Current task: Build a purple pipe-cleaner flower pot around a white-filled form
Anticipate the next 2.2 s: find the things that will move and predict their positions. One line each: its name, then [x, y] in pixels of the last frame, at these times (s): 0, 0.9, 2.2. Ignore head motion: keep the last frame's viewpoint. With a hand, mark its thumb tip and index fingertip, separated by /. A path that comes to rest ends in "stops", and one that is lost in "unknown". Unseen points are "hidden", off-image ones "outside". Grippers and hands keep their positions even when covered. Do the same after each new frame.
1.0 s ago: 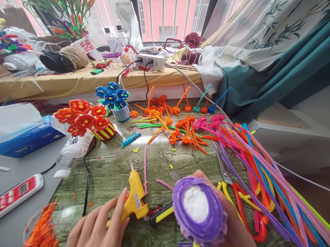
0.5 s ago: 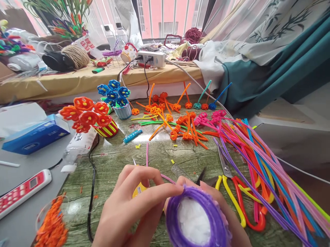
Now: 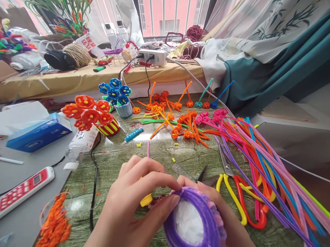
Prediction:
purple pipe-cleaner pot with white filling: [193, 220] [186, 219] [180, 216]
left hand: [168, 187]/[175, 190] [170, 185]/[174, 204] [166, 186]/[172, 200]
right hand: [196, 181]/[178, 194] [185, 183]/[178, 199] [178, 178]/[170, 195]

